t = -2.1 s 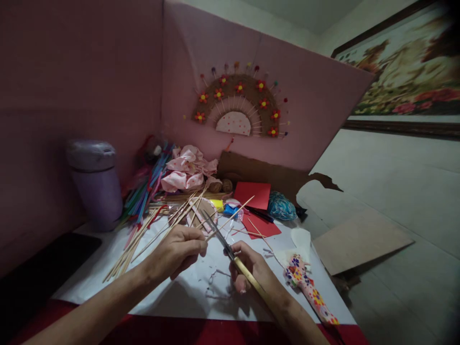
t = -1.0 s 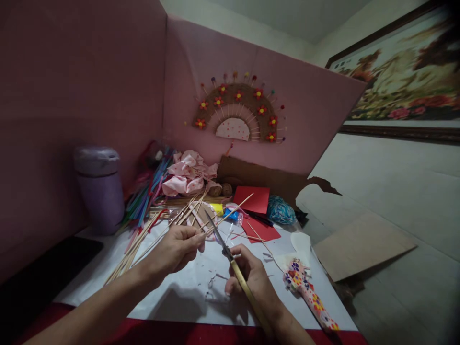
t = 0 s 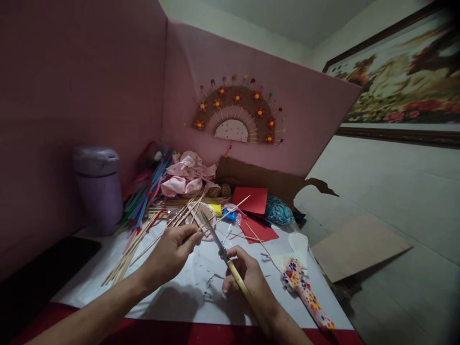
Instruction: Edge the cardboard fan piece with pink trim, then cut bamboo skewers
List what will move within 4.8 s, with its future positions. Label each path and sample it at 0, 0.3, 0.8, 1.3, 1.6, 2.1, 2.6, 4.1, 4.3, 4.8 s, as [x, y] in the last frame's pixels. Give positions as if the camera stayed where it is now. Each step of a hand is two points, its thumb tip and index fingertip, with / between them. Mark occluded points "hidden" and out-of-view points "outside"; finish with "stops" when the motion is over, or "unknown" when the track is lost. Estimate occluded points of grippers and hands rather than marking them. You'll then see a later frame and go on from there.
small bunch of bamboo skewers: [199, 233] [199, 239] [199, 233] [198, 237] [198, 239] [180, 223] [194, 231] [205, 259] stops
left hand: [206, 232]/[198, 247] [207, 233]/[195, 246] [201, 235]/[198, 247] [207, 234]/[197, 245] [203, 240]/[194, 246] [194, 216]/[186, 228] [203, 225]/[196, 237] [211, 257]/[201, 268] stops
right hand: [219, 284]/[225, 262] [217, 286]/[225, 263] [216, 284]/[225, 261] [216, 286]/[225, 263] [216, 290]/[225, 264] [221, 278]/[228, 261] [238, 274]/[228, 253] [229, 263]/[224, 262] [228, 264]/[223, 265] [224, 263]/[223, 272]

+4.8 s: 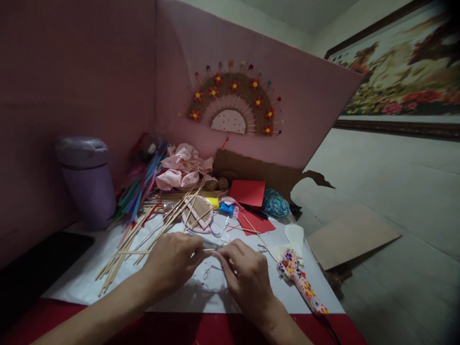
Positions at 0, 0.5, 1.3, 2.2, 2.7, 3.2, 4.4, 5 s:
small bunch of bamboo skewers: [198, 251] [180, 239] [180, 223] [161, 234] [161, 234] [161, 234] [161, 234] hidden
small bunch of bamboo skewers: hidden hidden hidden hidden hidden hidden [120, 229] [175, 225]
left hand: [208, 252]/[195, 262] [210, 239]/[191, 251] [191, 212]/[191, 220] unknown
right hand: [220, 255]/[219, 264] [241, 239]/[237, 244] [230, 243]/[225, 236] [229, 244]/[224, 243] [228, 245]/[224, 245] [227, 246]/[222, 245] stops

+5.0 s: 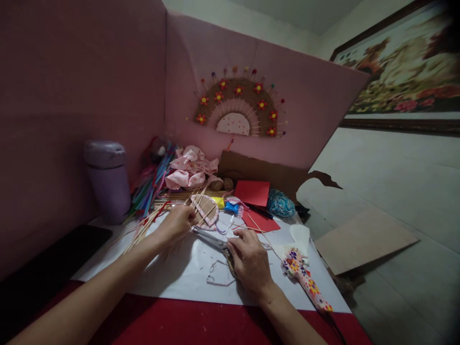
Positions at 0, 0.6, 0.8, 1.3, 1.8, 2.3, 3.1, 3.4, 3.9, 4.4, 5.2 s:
small bunch of bamboo skewers: [183, 221] [200, 199] [205, 206] [209, 204] [218, 200] [215, 201] [206, 210] [205, 213] [201, 208] [200, 212] [186, 220]
left hand: [195, 220]/[193, 225] [206, 211]/[202, 214] [210, 220]/[207, 222] [210, 233]/[207, 237] [211, 237]/[206, 244] [210, 237]/[206, 243] [222, 235]/[214, 239] [220, 234]/[212, 239] [211, 213]/[210, 221] [206, 211]/[208, 227] [195, 203]/[196, 209]
right hand: [231, 243]/[227, 244] [230, 243]/[226, 244] [230, 245]/[225, 244] [228, 247]/[224, 246] [227, 247]/[223, 248] [226, 249]/[221, 248] [223, 245]/[217, 257] [221, 248]/[217, 267] [210, 264]/[211, 279] [203, 272]/[202, 287] [246, 254]/[241, 253]

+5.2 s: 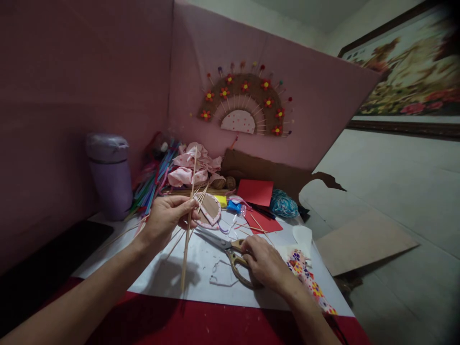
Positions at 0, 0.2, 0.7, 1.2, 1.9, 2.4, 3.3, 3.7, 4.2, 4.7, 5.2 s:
scissors with gold handles: [233, 251] [233, 251] [241, 244] [238, 245] [235, 249] stops
small bunch of bamboo skewers: [190, 218] [190, 225] [193, 222] [191, 223] [206, 229] [206, 229] [207, 230] [206, 229] [207, 223] stops
left hand: [200, 201]/[200, 207] [203, 206]/[201, 212] [205, 211]/[202, 222] [206, 211]/[202, 223] [211, 230]/[211, 240] [211, 231]/[211, 240] [212, 231]/[210, 239] [213, 227]/[205, 241] [208, 223]/[207, 232] [216, 223]/[206, 235] [212, 223]/[206, 235]
right hand: [249, 254]/[244, 253] [250, 262]/[245, 257] [255, 259]/[249, 242] [236, 271]/[235, 247] [230, 267]/[231, 253] [230, 268]/[230, 253] [230, 268]/[228, 254] [227, 268]/[229, 255] [226, 265]/[228, 251] [221, 269]/[226, 253] [222, 268]/[226, 252]

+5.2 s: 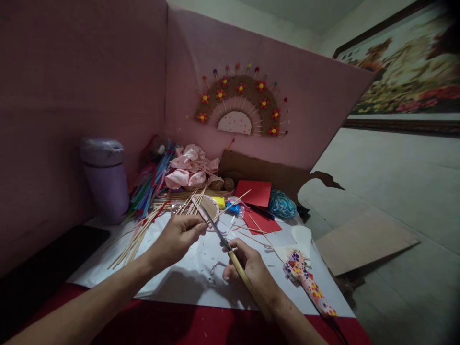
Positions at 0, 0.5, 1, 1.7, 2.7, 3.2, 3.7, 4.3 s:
scissors with gold handles: [229, 251] [230, 250] [229, 251] [229, 251] [235, 246] [234, 261] stops
small bunch of bamboo skewers: [203, 227] [203, 224] [199, 230] [197, 230] [189, 219] [198, 220] [216, 246] [223, 249]
left hand: [209, 225]/[202, 238] [207, 225]/[205, 233] [210, 223]/[203, 233] [209, 224]/[202, 233] [202, 211]/[198, 222] [208, 215]/[204, 226] [217, 246]/[210, 254] [216, 253]/[214, 256]
right hand: [219, 271]/[224, 254] [217, 266]/[225, 253] [218, 270]/[224, 255] [216, 272]/[225, 258] [225, 262]/[232, 250] [247, 273]/[236, 260] [241, 248]/[235, 236] [240, 252]/[234, 247]

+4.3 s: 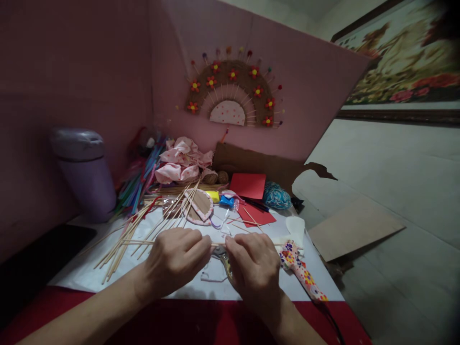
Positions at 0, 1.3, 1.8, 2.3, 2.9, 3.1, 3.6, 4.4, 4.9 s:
small bunch of bamboo skewers: [214, 244] [212, 242] [212, 245] [212, 244] [210, 245] [210, 251] [189, 242] [177, 228] [154, 212]
left hand: [208, 248]/[205, 252] [213, 241]/[204, 252] [210, 243]/[201, 251] [209, 243]/[199, 254] [206, 243]/[198, 251] [202, 245]/[197, 254] [214, 239]/[194, 252] [198, 216]/[202, 224] [176, 192]/[182, 192]
right hand: [231, 247]/[225, 242] [232, 247]/[223, 239] [226, 245]/[222, 246] [223, 246]/[221, 247] [220, 247]/[220, 254] [218, 249]/[220, 258] [227, 239]/[226, 247] [251, 221]/[242, 214] [218, 240]/[218, 250]

